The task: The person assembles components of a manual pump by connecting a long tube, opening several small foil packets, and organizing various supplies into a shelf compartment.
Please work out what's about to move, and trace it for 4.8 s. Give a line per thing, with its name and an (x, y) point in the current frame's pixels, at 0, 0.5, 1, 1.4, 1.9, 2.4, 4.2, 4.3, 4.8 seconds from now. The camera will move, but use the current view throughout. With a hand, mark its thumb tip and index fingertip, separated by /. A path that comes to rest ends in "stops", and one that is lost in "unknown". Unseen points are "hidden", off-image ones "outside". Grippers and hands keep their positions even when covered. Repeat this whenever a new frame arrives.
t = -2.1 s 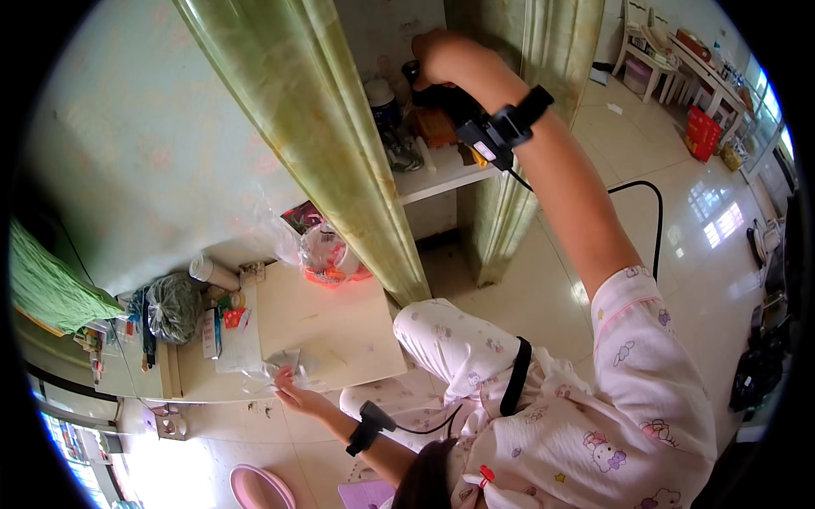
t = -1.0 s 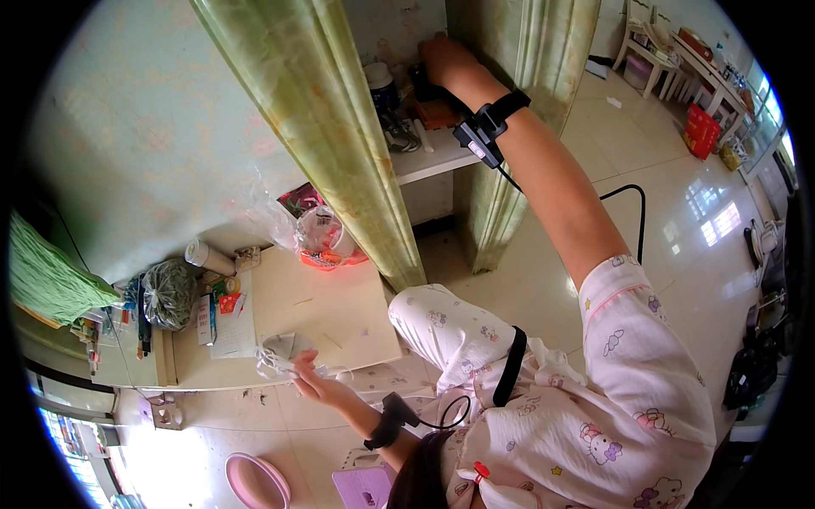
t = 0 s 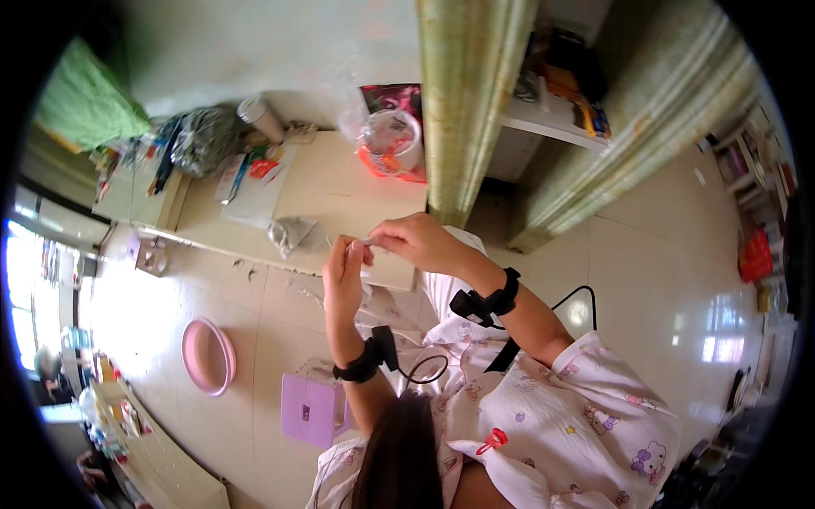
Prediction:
white ribbon: (360, 244) (361, 227) (351, 217) (416, 210) (416, 210) (416, 210) (416, 210) (416, 210) (347, 227)
small black object: (563, 47) (563, 47) (560, 44) (561, 45) (556, 43) (542, 49) (564, 39) (564, 39) hidden
left hand: (361, 243)/(367, 250) (353, 243)/(362, 258) (345, 212)/(327, 208) (500, 165)/(505, 148) (541, 118)/(531, 96) (543, 115)/(532, 103) (520, 157)/(530, 130) (411, 213)/(418, 193) (320, 310)/(324, 302)
right hand: (379, 245)/(373, 237) (434, 195)/(433, 186) (574, 40)/(572, 29) (567, 43)/(572, 31) (541, 36)/(549, 24) (528, 43)/(545, 32) (562, 86)/(553, 73) (577, 157)/(566, 142) (363, 234)/(364, 213)

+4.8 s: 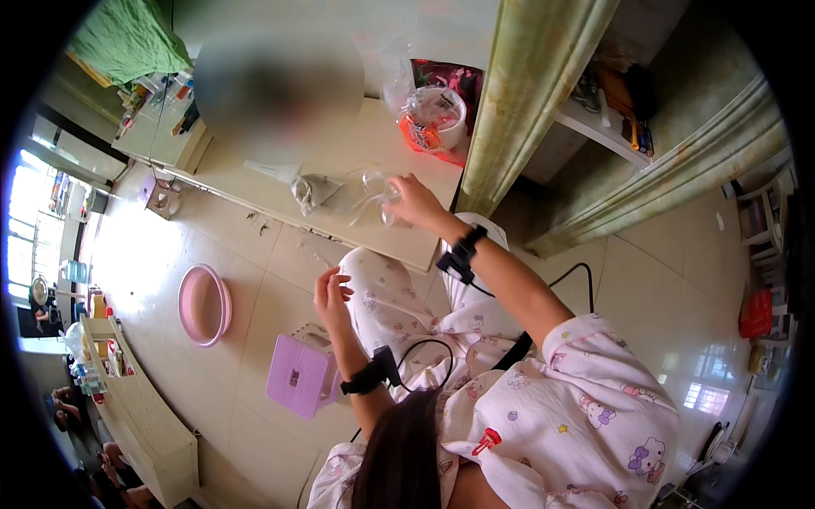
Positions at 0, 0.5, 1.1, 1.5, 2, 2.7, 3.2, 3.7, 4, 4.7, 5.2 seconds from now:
white ribbon: (373, 196) (376, 196) (377, 201) (350, 209) (372, 169) (463, 226) (438, 248) (427, 232) (434, 218) (394, 241) (393, 237)
left hand: (331, 276)/(336, 269) (332, 281)/(337, 273) (366, 194)/(373, 203) (334, 209)/(349, 223) (322, 214)/(334, 218) (317, 241)/(332, 249) (328, 223)/(346, 220) (419, 219)/(443, 221) (430, 225)/(441, 247) (344, 212)/(362, 215) (373, 222)/(389, 237)
right hand: (388, 206)/(392, 185) (381, 172)/(386, 168) (393, 186)/(388, 178) (408, 176)/(406, 180) (442, 126)/(428, 138) (672, 185)/(663, 189) (558, 231)/(552, 231) (440, 221)/(441, 211) (432, 229)/(430, 231) (445, 258)/(442, 249) (408, 269)/(404, 253)

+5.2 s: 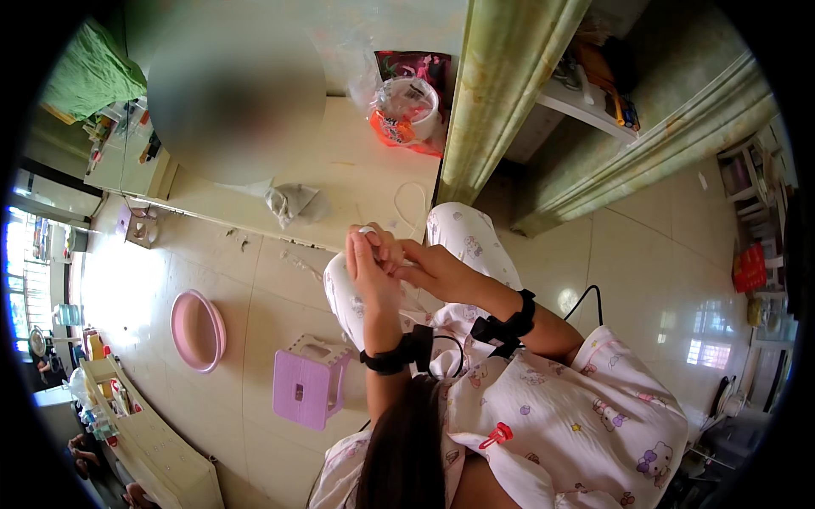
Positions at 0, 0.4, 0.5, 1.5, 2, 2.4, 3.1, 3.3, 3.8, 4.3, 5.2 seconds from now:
white ribbon: (378, 242) (416, 247) (428, 232) (391, 235) (377, 238) (379, 245) (333, 272) (319, 275) (336, 263) (390, 207) (390, 206)
left hand: (355, 230)/(374, 243) (393, 269)/(403, 278) (410, 265)/(420, 266) (410, 254)/(403, 239) (386, 249)/(393, 240) (381, 252)/(396, 265) (334, 283)/(343, 299) (327, 285)/(336, 295) (341, 270)/(353, 268) (391, 218)/(403, 224) (389, 227)/(397, 231)
right hand: (398, 273)/(391, 257) (434, 217)/(424, 236) (442, 195)/(429, 218) (400, 227)/(389, 242) (386, 229)/(368, 221) (387, 230)/(371, 225) (408, 221)/(418, 200) (418, 212)/(429, 193) (425, 202)/(424, 194) (403, 201)/(410, 197) (425, 203)/(417, 191)

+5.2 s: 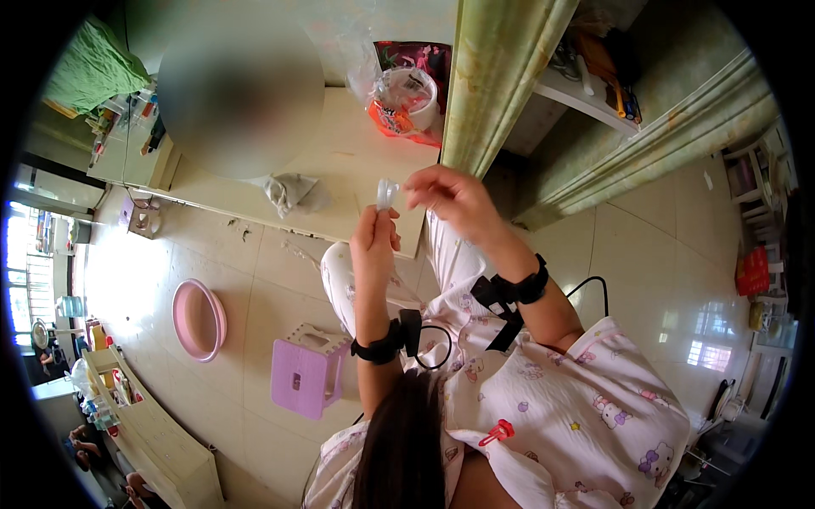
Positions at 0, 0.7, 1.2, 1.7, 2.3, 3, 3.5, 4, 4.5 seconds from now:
white ribbon: (386, 196) (411, 209) (435, 241) (417, 234) (418, 213) (451, 237) (417, 220) (422, 233) (436, 249)
thin pale string tie: (400, 201) (404, 220) (425, 238) (416, 228) (420, 216) (429, 228) (435, 231) hidden hidden
left hand: (385, 217)/(393, 222) (392, 219)/(408, 229) (420, 243)/(417, 260) (417, 228)/(419, 242) (406, 219)/(414, 235) (435, 245)/(435, 255) (406, 223)/(416, 236) (420, 228)/(427, 240) (434, 249)/(438, 259)
right hand: (420, 193)/(412, 181) (405, 221)/(414, 213) (427, 231)/(432, 226) (419, 217)/(423, 215) (431, 216)/(438, 213) (422, 219)/(429, 218) (443, 239)/(445, 236) (429, 239)/(432, 234) (433, 238)/(440, 234)

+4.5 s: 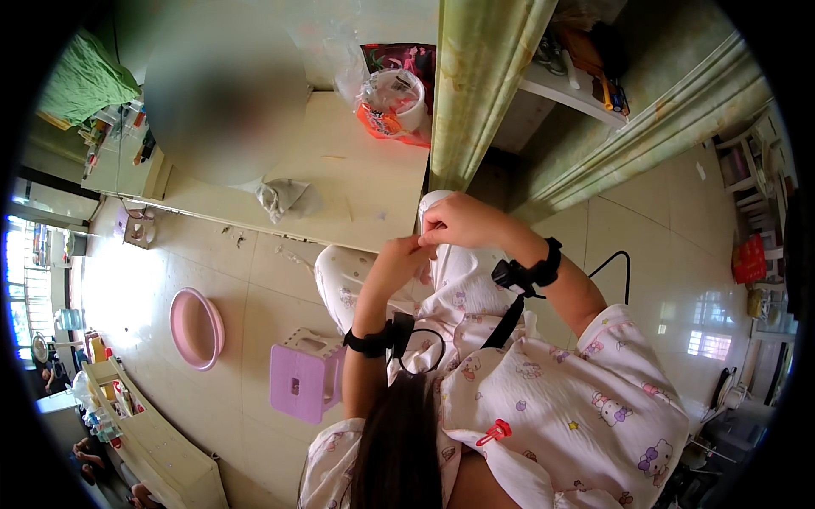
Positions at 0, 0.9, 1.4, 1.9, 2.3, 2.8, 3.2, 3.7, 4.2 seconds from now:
white ribbon: (429, 248) (412, 226) (419, 228) (423, 223) (400, 213) (412, 214) (436, 246) (450, 242) (481, 171)
left hand: (427, 249)/(431, 258) (403, 236)/(409, 245) (408, 238)/(413, 245) (413, 243)/(417, 241) (400, 228)/(404, 236) (405, 230)/(409, 240) (429, 251)/(430, 261) (444, 252)/(445, 263) (478, 192)/(483, 202)
right hand: (426, 237)/(432, 233) (421, 213)/(424, 214) (425, 233)/(427, 231) (429, 215)/(430, 211) (419, 231)/(420, 230) (422, 237)/(422, 234) (435, 236)/(440, 232) (453, 237)/(454, 234) (495, 196)/(498, 194)

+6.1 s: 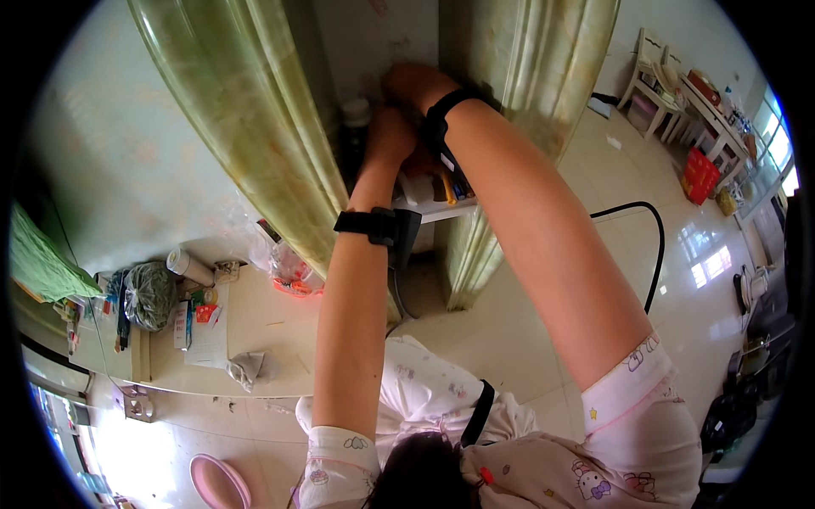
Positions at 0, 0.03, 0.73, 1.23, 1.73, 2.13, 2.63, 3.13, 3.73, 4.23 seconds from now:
small white foil packet: hidden hidden hidden hidden hidden hidden (221, 319) (252, 325) (275, 316) (311, 349)
left hand: (416, 118)/(410, 118) (416, 118)/(410, 117) (406, 119)/(410, 102) (338, 354)/(341, 338) (252, 404)/(252, 408) (269, 359)/(244, 367) (270, 364)/(250, 368) (261, 363)/(238, 373) (310, 362)/(305, 366) (312, 359)/(306, 360)
right hand: (399, 88)/(398, 89) (399, 90)/(399, 92) (446, 107)/(420, 96) (425, 315)/(425, 314) (371, 309)/(368, 308) (263, 322)/(261, 316) (225, 310)/(219, 307) (264, 317)/(262, 321) (285, 324)/(289, 311) (318, 358)/(322, 357)

